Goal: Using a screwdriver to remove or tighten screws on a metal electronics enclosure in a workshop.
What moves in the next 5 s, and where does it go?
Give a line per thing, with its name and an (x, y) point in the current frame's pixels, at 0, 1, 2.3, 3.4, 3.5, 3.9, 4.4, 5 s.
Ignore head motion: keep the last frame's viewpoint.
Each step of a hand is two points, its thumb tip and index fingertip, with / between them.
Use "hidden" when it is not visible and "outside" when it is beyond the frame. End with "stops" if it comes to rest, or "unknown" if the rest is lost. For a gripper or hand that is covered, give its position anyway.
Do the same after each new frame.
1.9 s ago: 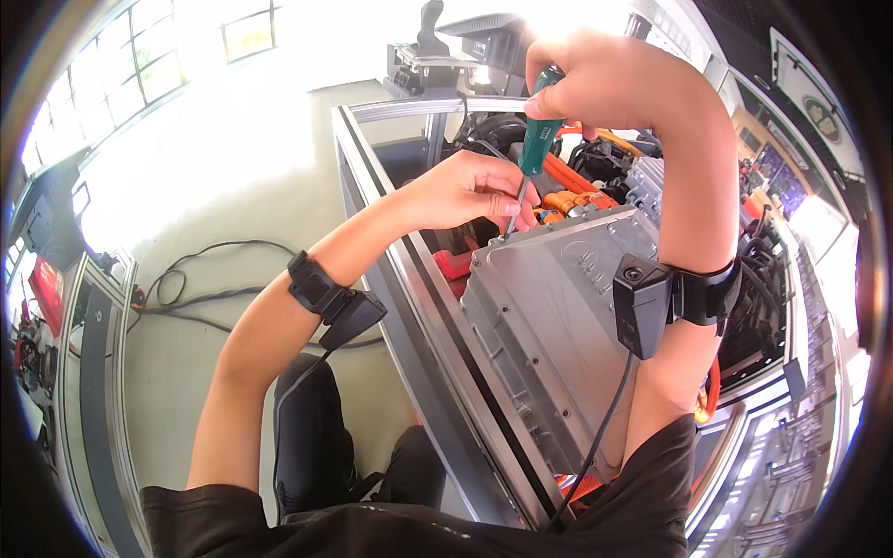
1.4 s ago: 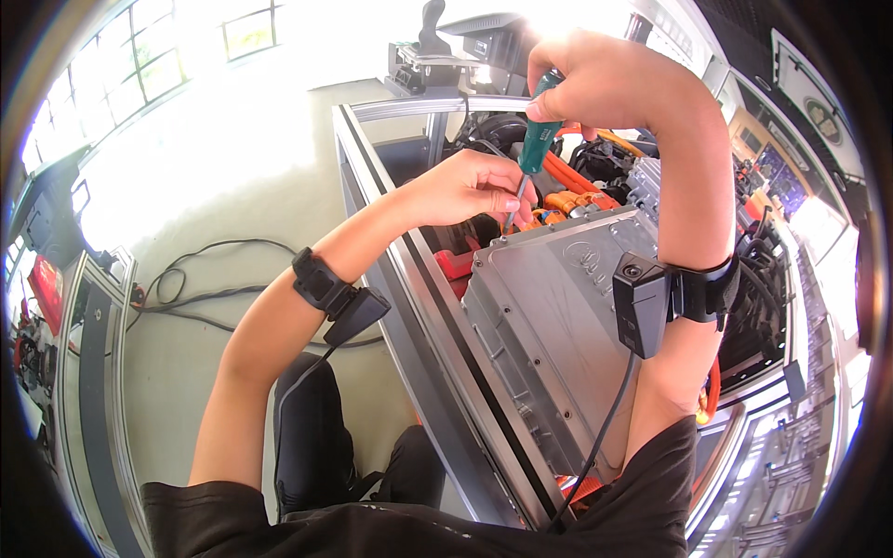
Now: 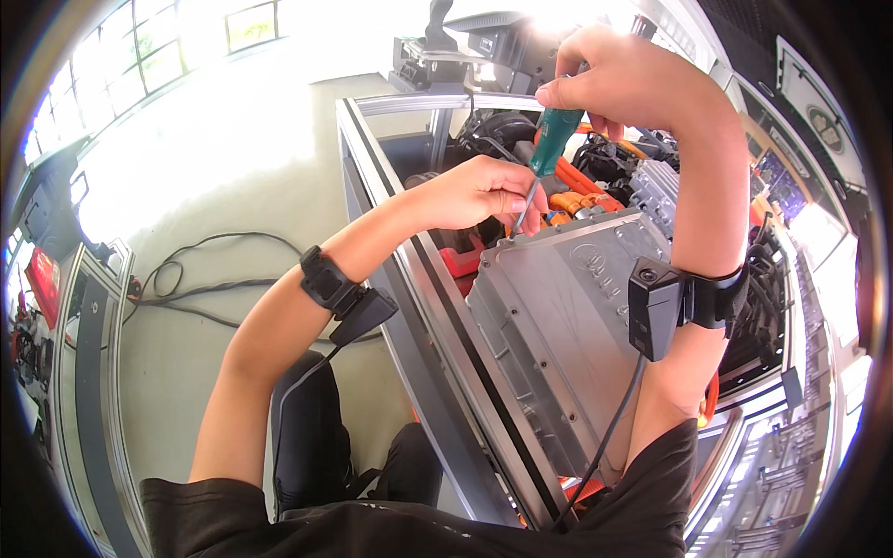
green-handled screwdriver: (543, 165) (547, 164) (553, 153) (548, 162) (547, 162) (552, 159) (561, 164) (562, 162)
left hand: (524, 207)/(540, 212) (616, 141)/(579, 147) (601, 135)/(594, 126) (555, 158)/(554, 117) (555, 159)/(554, 118) (573, 161)/(571, 124) (557, 162)/(585, 176) (554, 170)/(580, 198)
right hand: (545, 98)/(576, 94) (554, 87)/(562, 83) (558, 89)/(584, 86) (559, 100)/(567, 78) (559, 96)/(571, 79) (572, 104)/(586, 85) (599, 113)/(581, 105) (611, 134)/(593, 106)

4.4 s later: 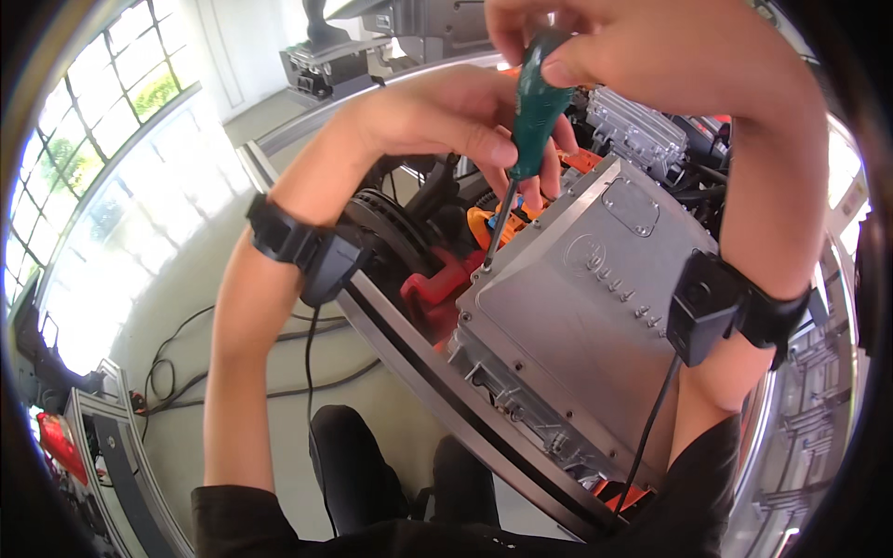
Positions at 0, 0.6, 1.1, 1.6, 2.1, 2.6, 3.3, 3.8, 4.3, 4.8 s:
green-handled screwdriver: (526, 163) (525, 155) (541, 164) (545, 175) (497, 176) (512, 172) (509, 171) (513, 166) (501, 170) (503, 166)
small silver screw: (486, 269) (457, 237) (456, 258) (453, 256) (461, 258) (470, 261) (451, 258) stops
left hand: (519, 160)/(558, 157) (518, 171)/(560, 193) (541, 134)/(584, 201) (548, 163)/(580, 210) (480, 115)/(545, 155) (496, 150)/(549, 170) (507, 127)/(588, 168) (523, 135)/(573, 165) (509, 135)/(583, 174) (516, 173)/(558, 161)
right hand: (575, 77)/(536, 67) (589, 96)/(549, 61) (597, 100)/(566, 65) (616, 117)/(580, 71) (489, 64)/(504, 66) (516, 70)/(583, 68) (527, 85)/(488, 37) (472, 91)/(538, 39) (453, 97)/(495, 36) (495, 77)/(544, 35)

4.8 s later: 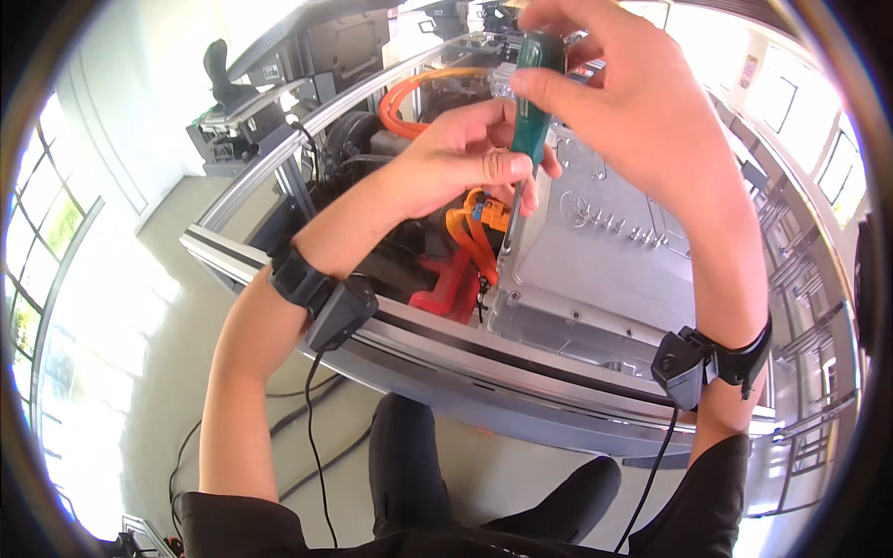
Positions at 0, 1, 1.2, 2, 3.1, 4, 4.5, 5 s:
left hand: (530, 161)/(544, 143) (519, 226)/(525, 218) (517, 235)/(527, 226) (507, 239)/(517, 224) (515, 210)/(529, 205) (515, 198)/(547, 193) (523, 209)/(525, 191) (526, 215)/(529, 194)
right hand: (538, 82)/(550, 43) (540, 84)/(542, 36) (525, 83)/(532, 37) (552, 85)/(545, 40) (557, 84)/(549, 41) (555, 81)/(561, 54) stops

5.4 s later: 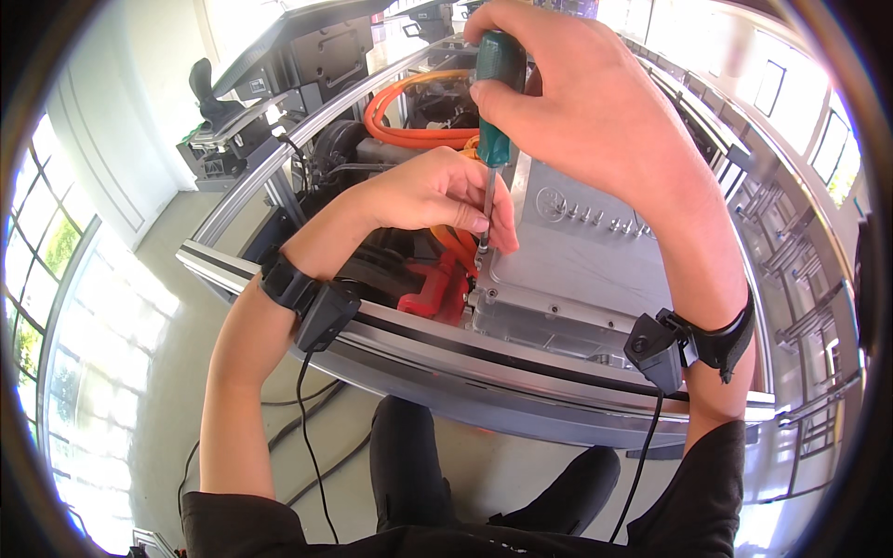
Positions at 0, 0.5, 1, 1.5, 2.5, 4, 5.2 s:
left hand: (485, 231)/(503, 226) (495, 236)/(493, 214) (491, 206)/(528, 195) (492, 210)/(500, 200) (493, 193)/(511, 194) (493, 209)/(497, 198) (496, 225)/(496, 204)
right hand: (497, 86)/(506, 51) (497, 85)/(504, 35) (506, 86)/(511, 52) (497, 85)/(509, 59) (497, 86)/(521, 55) (489, 94)/(511, 59) (506, 91)/(492, 32)

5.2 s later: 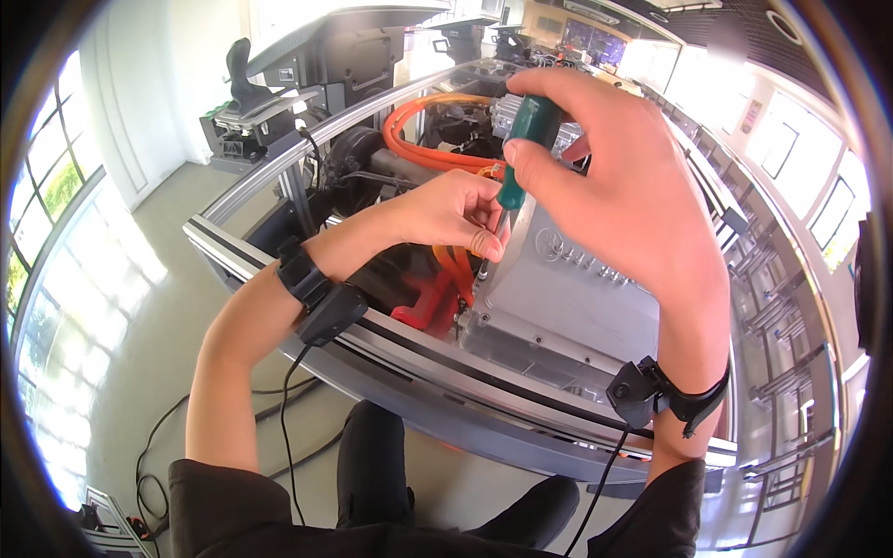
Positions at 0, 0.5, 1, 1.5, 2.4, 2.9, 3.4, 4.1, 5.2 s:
green-handled screwdriver: (511, 197) (511, 190) (504, 189) (509, 187) (509, 184) (463, 123) (438, 116) (445, 131) (470, 163)
small silver screw: (481, 278) (480, 274) (476, 273) (485, 274) (482, 271) (507, 236) (567, 259) (623, 284) (623, 280)
left hand: (498, 257)/(501, 237) (500, 240)/(510, 244) (505, 256)/(508, 236) (495, 242)/(511, 243) (502, 227)/(518, 225) (479, 163)/(484, 160) (462, 143)/(471, 133) (463, 156)/(471, 150) (488, 192)/(496, 193)
right hand: (533, 145)/(531, 87) (529, 158)/(510, 89) (526, 165)/(506, 79) (537, 153)/(521, 74) (557, 143)/(588, 94) (527, 236)/(539, 217) (565, 220)/(573, 215) (637, 291)/(635, 288) (630, 286)/(632, 279)

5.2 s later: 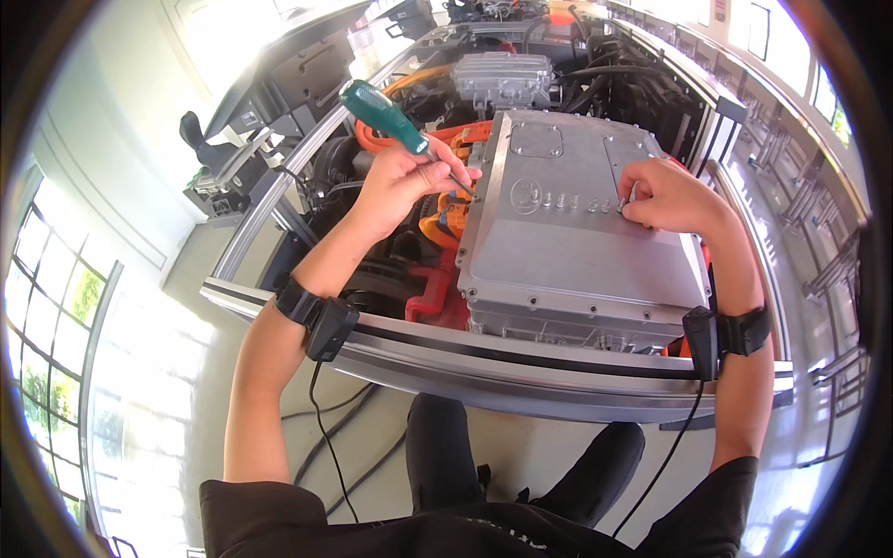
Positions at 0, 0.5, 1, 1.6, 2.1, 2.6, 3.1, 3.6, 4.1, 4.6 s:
green-handled screwdriver: (417, 144) (417, 144) (415, 143) (413, 145) (414, 146) (415, 146) (415, 147) (423, 143) (456, 112) (455, 123)
left hand: (445, 165)/(454, 163) (446, 162)/(456, 167) (442, 163)/(451, 163) (442, 163)/(449, 161) (442, 163)/(449, 163) (442, 164)/(450, 164) (443, 165)/(451, 164) (450, 168)/(461, 171) (468, 144)/(478, 149) (469, 154)/(477, 156)
right hand: (631, 213)/(633, 203) (632, 215)/(635, 207) (632, 216)/(627, 206) (630, 216)/(623, 206) (645, 204)/(640, 202) (637, 198)/(636, 191) (632, 216)/(628, 207) (651, 166)/(649, 163) (649, 152)/(648, 150) (656, 153)/(652, 150)

